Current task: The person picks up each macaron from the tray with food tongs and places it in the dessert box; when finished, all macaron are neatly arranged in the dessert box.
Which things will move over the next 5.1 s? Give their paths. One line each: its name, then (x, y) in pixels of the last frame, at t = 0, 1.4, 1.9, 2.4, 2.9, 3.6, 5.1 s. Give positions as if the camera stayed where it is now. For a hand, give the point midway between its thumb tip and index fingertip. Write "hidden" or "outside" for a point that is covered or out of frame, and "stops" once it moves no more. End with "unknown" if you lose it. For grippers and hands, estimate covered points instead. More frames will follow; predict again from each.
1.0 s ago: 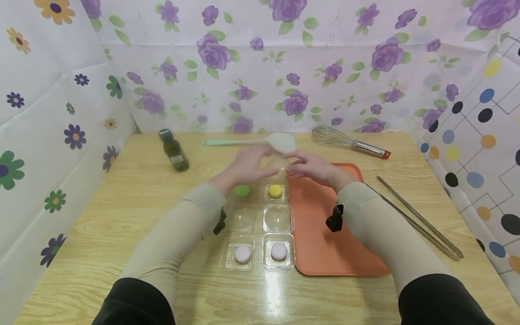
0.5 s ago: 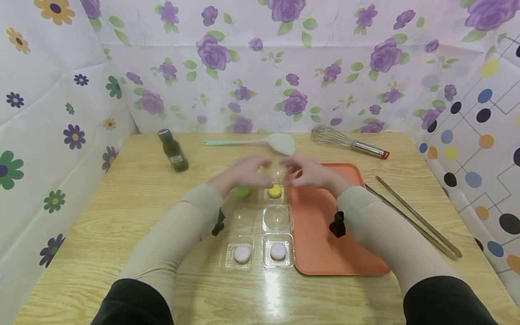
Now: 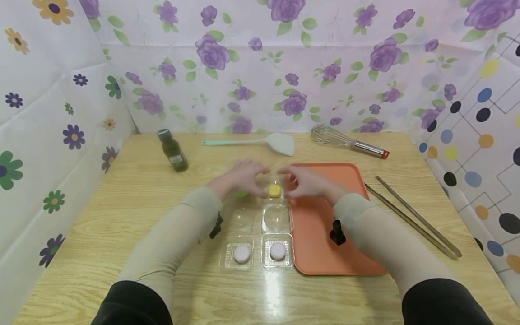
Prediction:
clear plastic dessert box lid: (276, 218) (276, 218) (276, 218) (276, 218) (276, 218) (276, 216) (271, 205)
left hand: (266, 182) (265, 187) (266, 185) (265, 183) (261, 206) (263, 211) (265, 202)
right hand: (278, 183) (276, 187) (277, 185) (281, 181) (286, 202) (285, 213) (279, 196)

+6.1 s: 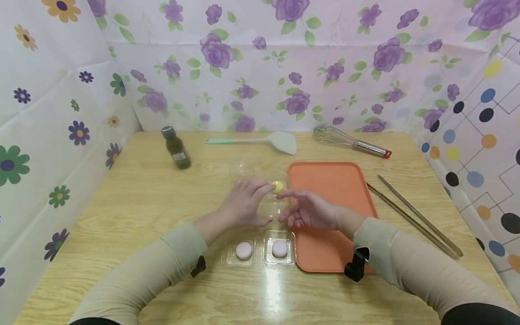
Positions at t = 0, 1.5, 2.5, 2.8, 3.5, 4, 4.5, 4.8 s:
clear plastic dessert box lid: (274, 204) (280, 242) stops
left hand: (269, 203) (273, 240) (270, 243) (269, 242) (263, 227) (236, 210) (228, 210) (228, 208)
right hand: (281, 194) (285, 240) (280, 242) (279, 242) (276, 227) (258, 211) (245, 211) (245, 206)

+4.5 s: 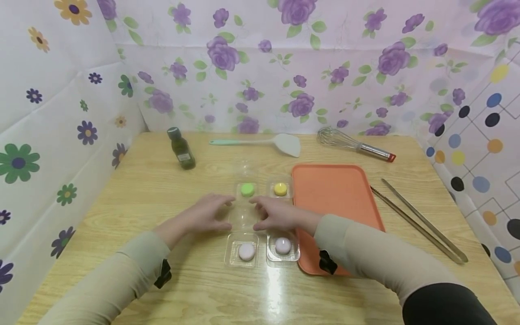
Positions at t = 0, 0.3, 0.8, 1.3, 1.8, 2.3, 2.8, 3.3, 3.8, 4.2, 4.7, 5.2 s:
clear plastic dessert box lid: (245, 216) (244, 212) (247, 206) (245, 204) (244, 203) (245, 203) (246, 209) (247, 212) (245, 233) (244, 244) stops
left hand: (231, 211) (231, 208) (237, 202) (237, 199) (239, 200) (239, 203) (240, 204) (241, 209) (237, 232) (235, 243) stops
right hand: (248, 212) (249, 207) (253, 200) (251, 197) (253, 189) (251, 194) (251, 202) (251, 208) (248, 231) (247, 241) stops

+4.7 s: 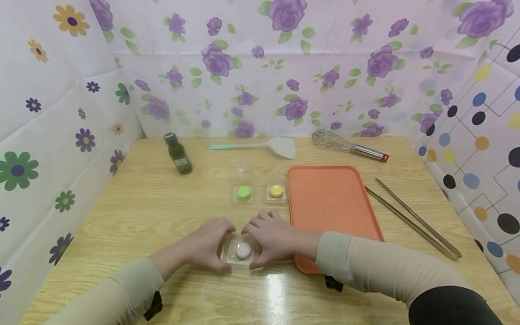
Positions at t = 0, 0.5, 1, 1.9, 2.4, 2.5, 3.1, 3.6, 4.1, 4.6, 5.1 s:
left hand: (231, 246) (233, 244) (233, 243) (232, 198) (232, 179) (231, 176) (231, 171) (234, 167) (235, 164) (237, 165) (238, 168)
right hand: (243, 247) (242, 245) (242, 243) (253, 193) (254, 173) (253, 169) (247, 167) (244, 165) (247, 166) (249, 173) (253, 161)

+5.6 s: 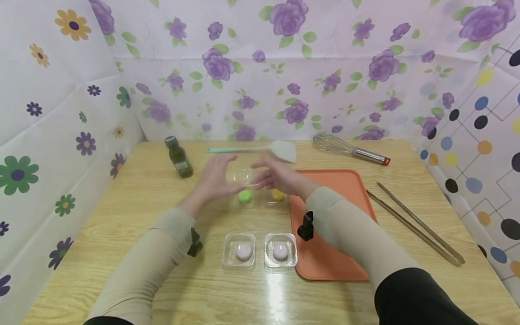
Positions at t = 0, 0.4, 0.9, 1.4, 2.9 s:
clear plastic dessert box lid: (243, 172) (242, 174) (241, 177) (243, 180) (242, 195)
left hand: (239, 171) (240, 173) (239, 178) (238, 175) (239, 194)
right hand: (253, 162) (249, 165) (249, 168) (245, 178) (240, 194)

